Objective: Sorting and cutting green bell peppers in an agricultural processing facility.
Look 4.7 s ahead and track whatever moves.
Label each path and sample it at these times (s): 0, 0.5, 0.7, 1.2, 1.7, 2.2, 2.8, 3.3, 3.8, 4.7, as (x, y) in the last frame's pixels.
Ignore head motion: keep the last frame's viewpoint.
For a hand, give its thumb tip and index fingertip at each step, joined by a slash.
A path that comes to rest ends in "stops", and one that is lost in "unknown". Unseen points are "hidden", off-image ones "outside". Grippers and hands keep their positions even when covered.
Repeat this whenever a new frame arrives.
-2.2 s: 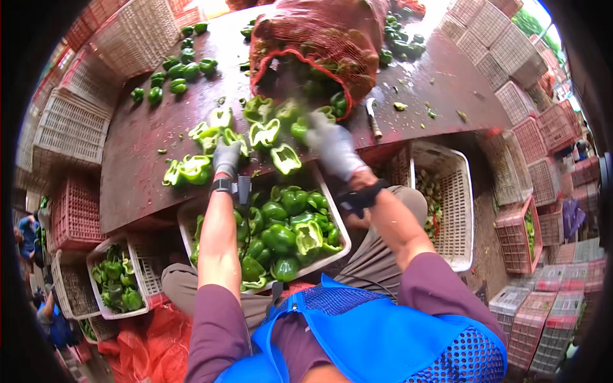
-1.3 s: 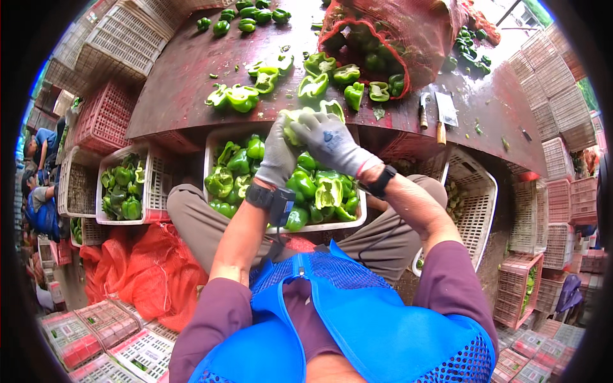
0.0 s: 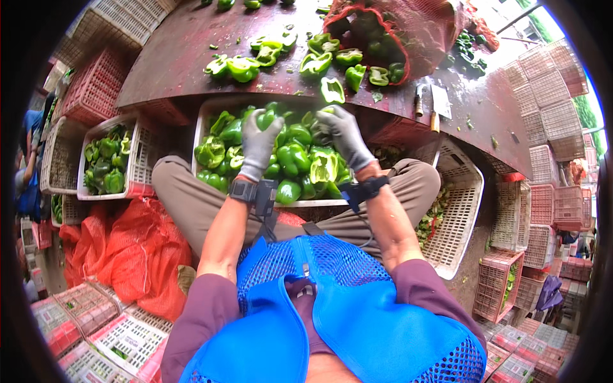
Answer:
green bell pepper half: (332, 90) (347, 77) (311, 93) (305, 133) hidden hidden hidden hidden hidden hidden
green bell pepper half: (315, 64) (315, 64) (315, 64) (315, 64) (315, 64) (321, 57) (312, 84) (307, 88) (268, 88) (284, 130)
left hand: (277, 118)/(262, 111) (300, 122)/(291, 96) (292, 110)/(273, 89) (310, 113)/(311, 103) (324, 100)/(318, 80) (325, 99)/(319, 82) (302, 59)/(310, 60) (298, 67)/(297, 62) (254, 73)/(254, 64) (221, 64)/(211, 71)
right hand: (315, 111)/(313, 114) (345, 94)/(345, 82) (312, 113)/(317, 94) (310, 147)/(316, 142) (454, 134)/(459, 136) (329, 54)/(325, 43) (310, 77)/(307, 69) (302, 92)/(299, 79) (294, 75)/(289, 76) (464, 172)/(470, 168)

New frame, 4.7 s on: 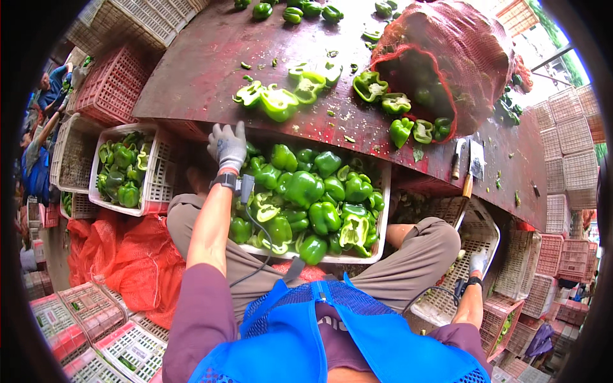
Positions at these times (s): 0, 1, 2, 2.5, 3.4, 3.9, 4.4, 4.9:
green bell pepper half: (279, 103) (302, 181) (314, 186) (240, 144) hidden hidden hidden hidden
green bell pepper half: (308, 87) (308, 87) (308, 87) (308, 87) (308, 87) (292, 86) (265, 155) (297, 170)
left hand: (239, 121)/(226, 126) (290, 188)/(320, 191) (311, 220)/(317, 200) (236, 180)/(229, 161) (253, 153)/(245, 137) (248, 149)/(240, 135) (223, 158)/(248, 149) (277, 189)/(291, 177)
right hand: (473, 251)/(479, 246) (335, 233)/(321, 212) (327, 236)/(329, 227) (436, 203)/(429, 190) (369, 121)/(354, 99) (289, 91)/(280, 84) (261, 186)/(253, 170) (279, 208)/(282, 202)

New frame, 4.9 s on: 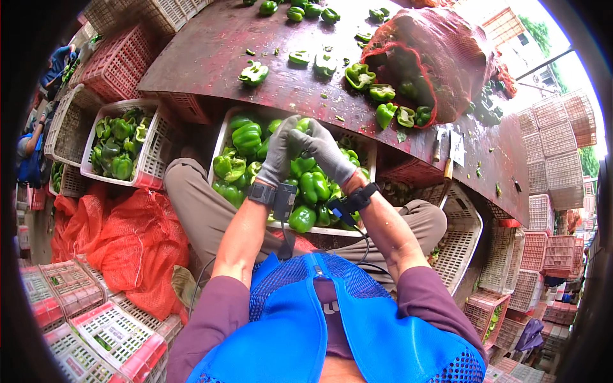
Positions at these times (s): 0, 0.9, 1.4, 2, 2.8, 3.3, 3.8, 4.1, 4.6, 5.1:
green bell pepper half: (253, 74) (253, 74) (253, 74) (253, 74) (266, 128) (283, 157) (272, 145) (270, 142) (268, 141) (255, 140)
green bell pepper half: (301, 125) (258, 110) hidden hidden hidden hidden hidden hidden hidden hidden
left hand: (288, 118)/(299, 116) (257, 96)/(247, 91) (259, 94)/(240, 88) (257, 96)/(247, 97) (247, 109)/(255, 106) (285, 146)/(296, 141) (272, 138)/(285, 134) (267, 135)/(274, 129) (268, 136)/(274, 128) (262, 132)/(265, 125)
right hand: (290, 127)/(291, 129) (391, 151)/(401, 153) (447, 201)/(451, 209) (249, 67)/(253, 54) (248, 143)/(251, 123) (286, 182)/(293, 167) (282, 176)/(288, 161) (281, 168)/(285, 160) (285, 165)/(285, 156) (346, 138)/(340, 140)

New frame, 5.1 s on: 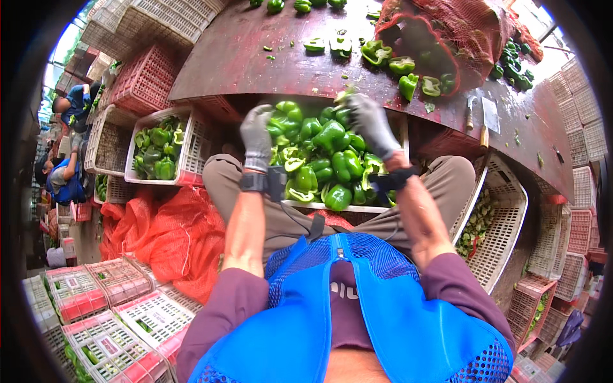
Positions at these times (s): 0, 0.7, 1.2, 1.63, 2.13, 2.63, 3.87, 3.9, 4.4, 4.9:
green bell pepper half: (341, 46) (341, 46) (335, 44) (315, 82) (309, 107) (311, 104) hidden hidden hidden hidden
green bell pepper half: (375, 53) (375, 53) (375, 53) (375, 53) (375, 53) (375, 53) (375, 53) (375, 53) (375, 53) (364, 47)
left hand: (267, 112)/(270, 106) (272, 102)/(259, 94) (263, 98)/(250, 90) (261, 92)/(248, 87) (284, 80)/(297, 83) (287, 74)/(290, 71) (285, 124)/(274, 112) (288, 123)/(276, 110) (292, 114)/(280, 99) (280, 114)/(267, 99)
right hand: (343, 102)/(340, 106) (489, 178)/(501, 177) (318, 36)/(322, 26) (286, 64)/(286, 69) (297, 102)/(290, 99) (307, 105)/(299, 102) (472, 143)/(479, 137) (479, 154)/(485, 149) (408, 53)/(407, 45) (351, 39)/(353, 36)

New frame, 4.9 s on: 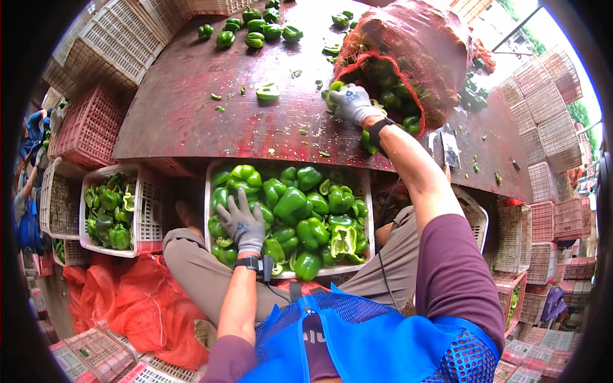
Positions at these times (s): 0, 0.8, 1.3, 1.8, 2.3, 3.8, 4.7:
green bell pepper half: (333, 96) (285, 201) (288, 215) (283, 222) (261, 199) hidden hidden
left hand: (253, 203)/(237, 186) (268, 225)/(279, 213) (280, 239)/(290, 216) (269, 245)/(280, 222) (263, 228)/(250, 211) (334, 204)/(325, 188) (359, 260)/(368, 242)
right hand: (331, 105)/(332, 99) (285, 259)/(283, 237) (293, 281)/(280, 256) (277, 278)/(271, 254) (287, 254)/(292, 243) (388, 171)/(388, 167) (353, 271)/(361, 260)

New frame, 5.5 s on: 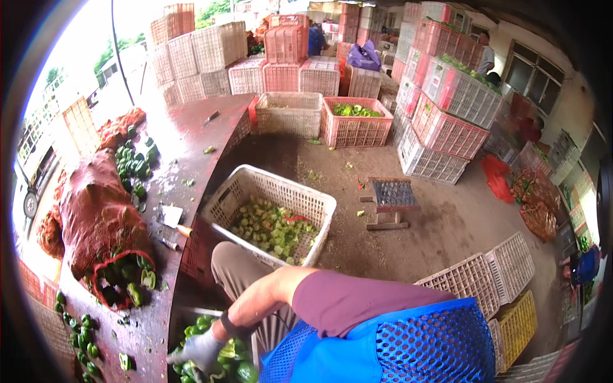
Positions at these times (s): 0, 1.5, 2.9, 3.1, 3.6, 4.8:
green bell pepper half: (135, 294) (135, 294) (148, 348) (164, 343) (166, 324) hidden
left hand: (198, 345)/(184, 332) (169, 291)/(168, 297) (148, 347)/(144, 346) (158, 346)/(157, 339) (169, 324)/(153, 324) (184, 312)/(165, 305)
right hand: (203, 366)/(171, 352) (159, 223)/(153, 222) (151, 348)/(149, 342) (164, 338)/(163, 335) (165, 326)/(165, 323) (204, 216)/(201, 207)

